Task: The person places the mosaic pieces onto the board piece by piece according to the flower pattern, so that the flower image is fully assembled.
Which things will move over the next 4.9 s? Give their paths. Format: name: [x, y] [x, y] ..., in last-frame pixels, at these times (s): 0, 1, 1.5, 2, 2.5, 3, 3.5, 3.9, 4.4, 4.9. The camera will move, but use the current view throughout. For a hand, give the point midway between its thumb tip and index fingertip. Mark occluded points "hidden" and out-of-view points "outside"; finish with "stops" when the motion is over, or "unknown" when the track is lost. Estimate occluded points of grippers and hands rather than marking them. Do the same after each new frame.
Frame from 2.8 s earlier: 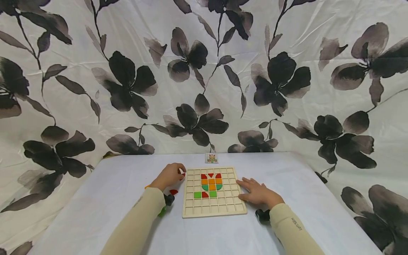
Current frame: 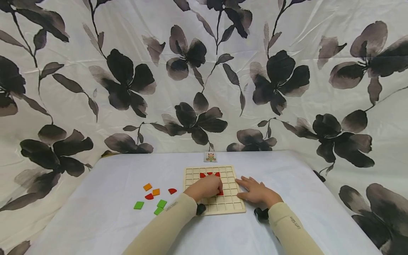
green square tile: [162, 203] [163, 203] [163, 201] [168, 198] [174, 195] [210, 192] [226, 190] stops
left hand: [214, 191] [158, 203] [158, 198] [160, 197] [171, 196] [204, 192] [221, 190] [223, 192] [219, 193] [192, 188]

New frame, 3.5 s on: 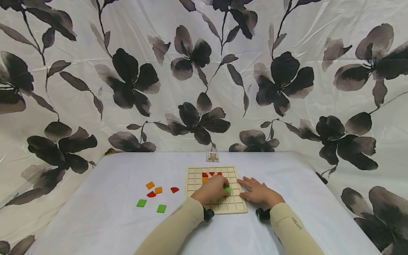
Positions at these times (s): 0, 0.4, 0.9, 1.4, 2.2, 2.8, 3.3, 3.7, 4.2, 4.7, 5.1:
green square tile: [161, 208] [161, 208] [161, 208] [162, 208] [162, 208] [175, 202] [197, 196] [209, 198] [215, 199] stops
left hand: [223, 190] [225, 192] [221, 193] [194, 187] [158, 206] [171, 201] [193, 197] [204, 197] [210, 198] [208, 200] [191, 190]

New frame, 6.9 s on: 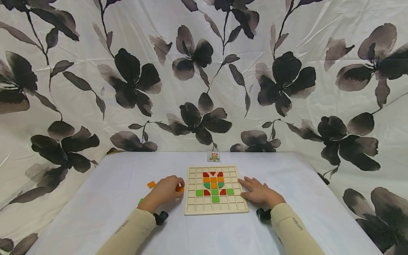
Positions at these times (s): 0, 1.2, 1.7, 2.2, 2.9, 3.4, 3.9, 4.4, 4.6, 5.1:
orange square tile: [180, 189] [208, 198] stops
orange square tile: [151, 185] [151, 185] [151, 185] [152, 184] [152, 184] [156, 183] [181, 181] [205, 189] [213, 193] [223, 197]
left hand: [177, 190] [206, 199] [201, 202] [169, 185] [146, 186] [152, 184] [178, 181] [201, 190] [208, 193] [218, 197]

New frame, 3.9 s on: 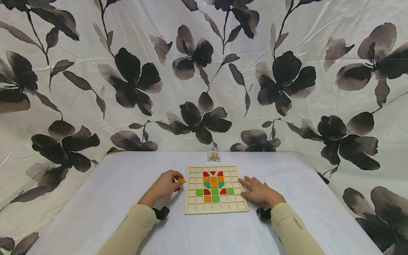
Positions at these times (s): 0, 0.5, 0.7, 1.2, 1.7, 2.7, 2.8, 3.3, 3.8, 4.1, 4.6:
orange square tile: [182, 181] [205, 189] [213, 192] [223, 197] stops
red quarter-circle tile: [177, 189] [177, 189] [177, 189] [177, 189] [177, 189] [177, 189] [177, 189] [177, 188] [189, 193] [197, 200] [200, 199]
left hand: [178, 180] [201, 189] [208, 192] [218, 197] [220, 198] [171, 185] [170, 186] [171, 187] [186, 192] [193, 196] [194, 197]

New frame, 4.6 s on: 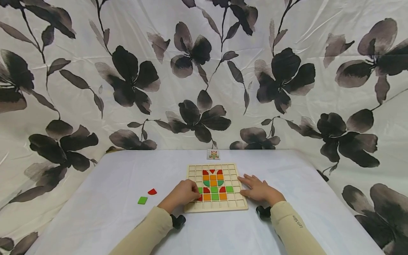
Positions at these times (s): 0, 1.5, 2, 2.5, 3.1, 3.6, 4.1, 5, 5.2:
red quarter-circle tile: [152, 192] [153, 191] [153, 191] [158, 186] [193, 185] [217, 191] [230, 194] stops
left hand: [194, 195] [149, 190] [147, 193] [155, 188] [191, 186] [213, 188] [226, 190] [224, 191] [210, 185]

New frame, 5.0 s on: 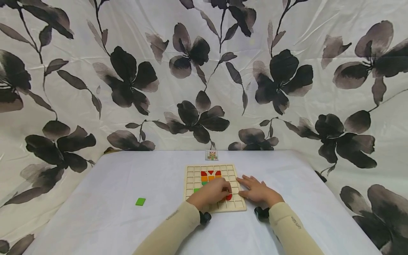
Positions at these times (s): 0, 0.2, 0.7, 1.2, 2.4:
left hand: [222, 192] [209, 186] [160, 188] [139, 200] unknown

